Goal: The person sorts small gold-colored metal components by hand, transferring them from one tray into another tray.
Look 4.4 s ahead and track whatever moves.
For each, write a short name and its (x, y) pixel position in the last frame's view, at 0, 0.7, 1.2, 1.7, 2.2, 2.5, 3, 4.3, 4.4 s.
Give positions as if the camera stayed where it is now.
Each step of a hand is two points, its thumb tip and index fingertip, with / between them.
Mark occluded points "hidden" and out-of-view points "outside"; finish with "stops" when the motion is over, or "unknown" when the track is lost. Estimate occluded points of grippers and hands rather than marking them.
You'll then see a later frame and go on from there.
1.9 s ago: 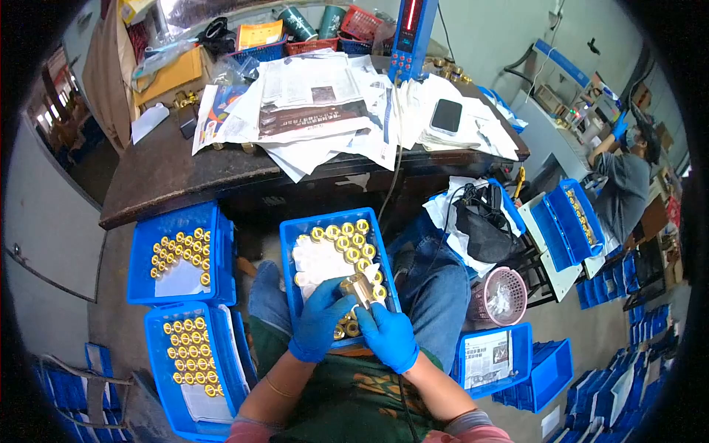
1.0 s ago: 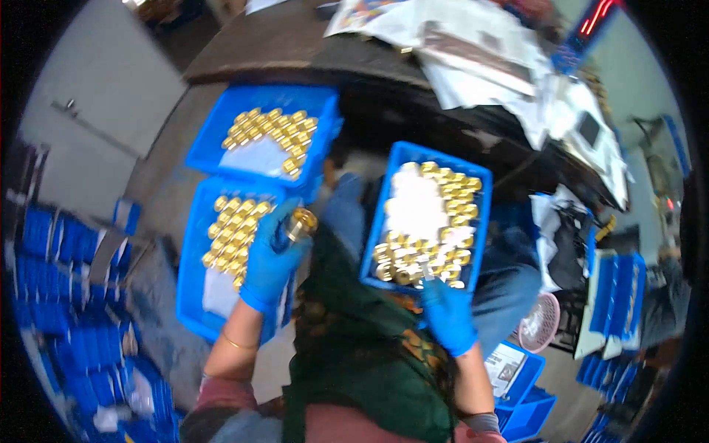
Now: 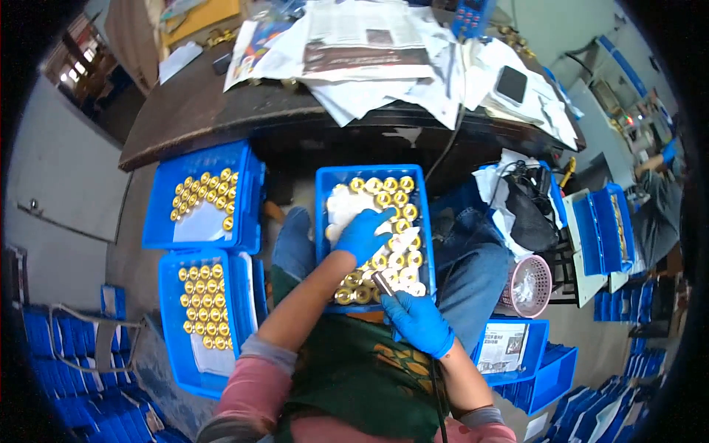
corded metal gauge probe: (383, 286) (393, 264) (385, 273) (374, 286) (380, 274) (392, 273) (388, 281) (387, 282) (395, 277)
gold metal component: (392, 214) (390, 248) (376, 253) (361, 265) (195, 329) (205, 324) hidden hidden hidden
gold metal component: (383, 199) (383, 199) (383, 199) (383, 199) (383, 199) (383, 199) (381, 198) (382, 270) (389, 254)
left hand: (389, 236)/(392, 212) (383, 255)/(396, 239) (388, 259)/(396, 241) (368, 283)/(367, 249) (198, 328)/(183, 305) (186, 313)/(189, 311) (387, 225)/(384, 205) (378, 273)/(410, 251) (406, 261)/(416, 234)
right hand: (384, 303)/(388, 316) (392, 278)/(384, 290) (382, 290)/(387, 285) (363, 302)/(365, 286) (382, 291)/(384, 305) (393, 290)/(393, 305) (386, 299)/(390, 311) (388, 289)/(377, 311) (394, 283)/(383, 304)

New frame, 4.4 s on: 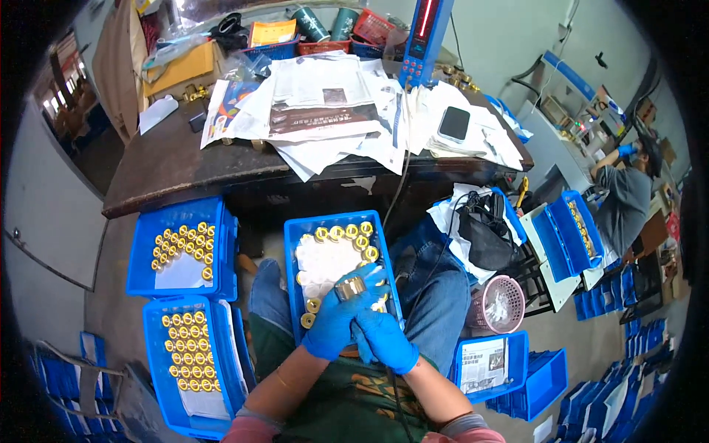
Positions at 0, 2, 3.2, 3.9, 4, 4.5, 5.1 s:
corded metal gauge probe: (359, 309) (344, 314) (356, 312) (346, 321) (325, 330) (340, 322) (348, 313)
gold metal component: (321, 234) (321, 234) (343, 294) (332, 307) (305, 313) (193, 385) hidden
left hand: (366, 293)/(374, 270) (221, 346)/(216, 329) (351, 297)/(358, 284) (342, 320)/(333, 286) (308, 325)/(293, 296) (214, 394)/(189, 372) (223, 347)/(211, 329)
right hand: (359, 314)/(352, 334) (346, 325)/(354, 345) (351, 319)/(359, 317) (340, 333)/(347, 331) (328, 345)/(339, 340) (343, 335)/(351, 347) (349, 329)/(354, 334)

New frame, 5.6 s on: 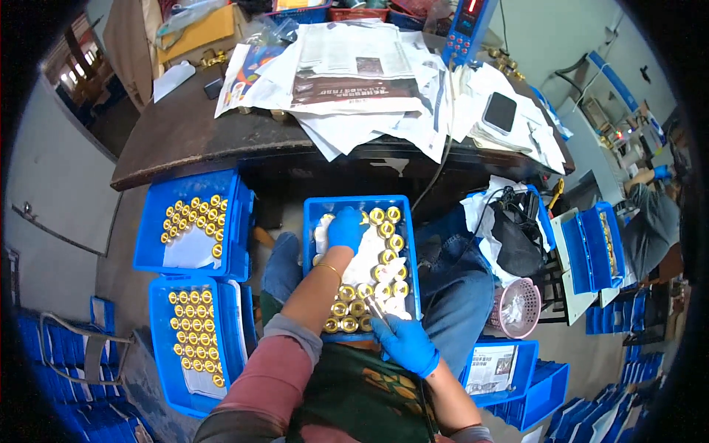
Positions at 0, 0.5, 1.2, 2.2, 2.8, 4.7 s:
corded metal gauge probe: (374, 308) (381, 290) (380, 310) (370, 308) (379, 317) (382, 315)
gold metal component: (348, 216) (375, 282) (371, 296) (189, 359) hidden hidden
gold metal component: (388, 257) (388, 257) (388, 257) (388, 257) (389, 255) (372, 296)
left hand: (369, 229)/(361, 214) (374, 289)/(385, 269) (372, 311)/(370, 271) (204, 358)/(192, 348) (398, 260)/(388, 255) (368, 307)/(378, 285)
right hand: (376, 324)/(380, 337) (375, 309)/(372, 314) (373, 324)/(375, 321) (368, 325)/(369, 333) (376, 335)/(381, 343) (376, 329)/(374, 331)

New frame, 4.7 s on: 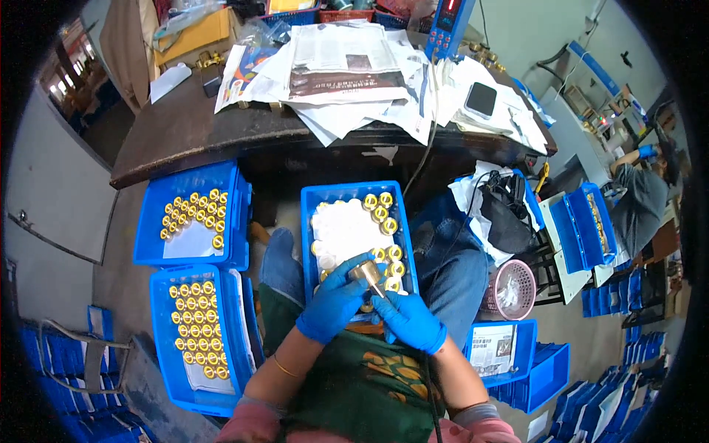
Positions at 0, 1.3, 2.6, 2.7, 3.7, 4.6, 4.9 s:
corded metal gauge probe: (378, 291) (365, 292) (384, 276) (385, 275) (374, 290) (362, 291) (367, 292)
gold metal component: (367, 274) (194, 328) hidden hidden hidden hidden hidden
gold metal component: (389, 225) (389, 225) (382, 234) (381, 239) (363, 274) (181, 362) hidden
left hand: (364, 283)/(372, 263) (209, 332)/(196, 312) (382, 241)/(382, 236) (382, 248)/(386, 240) (372, 288)/(366, 251) (186, 373)/(174, 349) (184, 365)/(175, 348)
right hand: (374, 304)/(371, 309) (366, 309)/(368, 319) (385, 292)/(384, 306) (385, 289)/(383, 304) (366, 302)/(371, 293) (363, 305)/(369, 318) (367, 306)/(371, 315)

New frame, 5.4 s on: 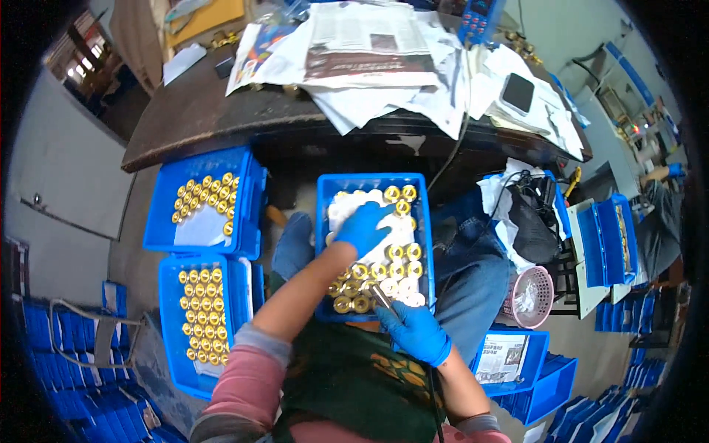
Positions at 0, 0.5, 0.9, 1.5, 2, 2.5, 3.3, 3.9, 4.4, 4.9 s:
corded metal gauge probe: (381, 298) (400, 272) (389, 291) (382, 299) (376, 299) (376, 297) (395, 288) (393, 289) (397, 293) (357, 318)
gold metal component: (402, 207) (398, 231) (378, 270) (370, 284) (220, 316) (217, 353) hidden hidden hidden hidden
gold metal component: (392, 194) (392, 194) (392, 194) (392, 194) (392, 194) (392, 194) (388, 197) (387, 270) (389, 278) (283, 287)
left hand: (390, 229)/(391, 210) (405, 244)/(409, 226) (394, 278)/(397, 257) (378, 299)/(376, 257) (231, 331)/(221, 297) (223, 341)/(244, 339) (394, 208)/(385, 194) (396, 282)/(403, 256) (385, 290)/(390, 253) (295, 300)/(276, 264)
right hand: (379, 316)/(387, 324) (397, 288)/(395, 304) (383, 298)/(392, 292) (372, 312)/(378, 302) (376, 315)/(379, 329) (375, 313)/(380, 327) (394, 304)/(393, 315) (387, 295)/(393, 291) (384, 303)/(387, 303) (352, 330)/(362, 325)

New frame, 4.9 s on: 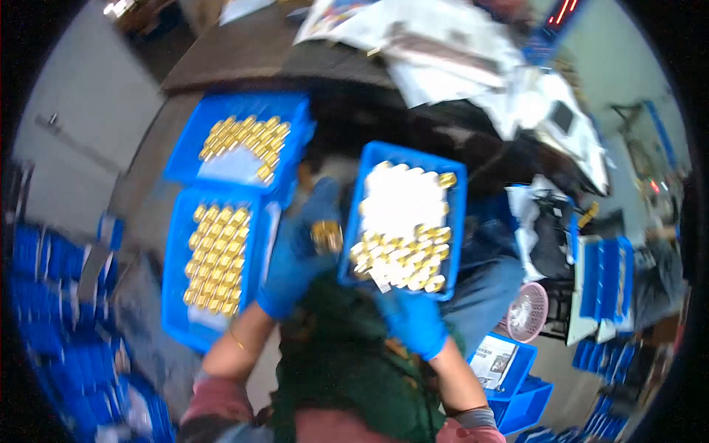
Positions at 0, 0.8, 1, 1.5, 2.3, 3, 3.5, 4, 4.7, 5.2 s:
corded metal gauge probe: (383, 285) (404, 264) (404, 264) (433, 259) (424, 263) (411, 268) (410, 261) (411, 263) (419, 267) (419, 263)
gold metal component: (448, 179) (448, 179) (448, 179) (439, 183) (428, 238) (412, 248) (213, 278) (188, 293) hidden hidden
left hand: (328, 254)/(317, 213) (215, 277)/(219, 272) (359, 218)/(370, 193) (439, 194)/(432, 179) (430, 252)/(436, 227) (411, 265)/(411, 224) (222, 277)/(218, 245) (206, 284)/(200, 274) (423, 225)/(415, 218) (418, 250)/(429, 233)
right hand: (378, 297)/(385, 294) (402, 283)/(399, 286) (403, 279)/(403, 291) (430, 275)/(423, 284) (417, 267)/(424, 268) (398, 277)/(401, 271) (405, 278)/(403, 289) (410, 278)/(406, 287) (416, 283)/(412, 294) (414, 266)/(416, 270)

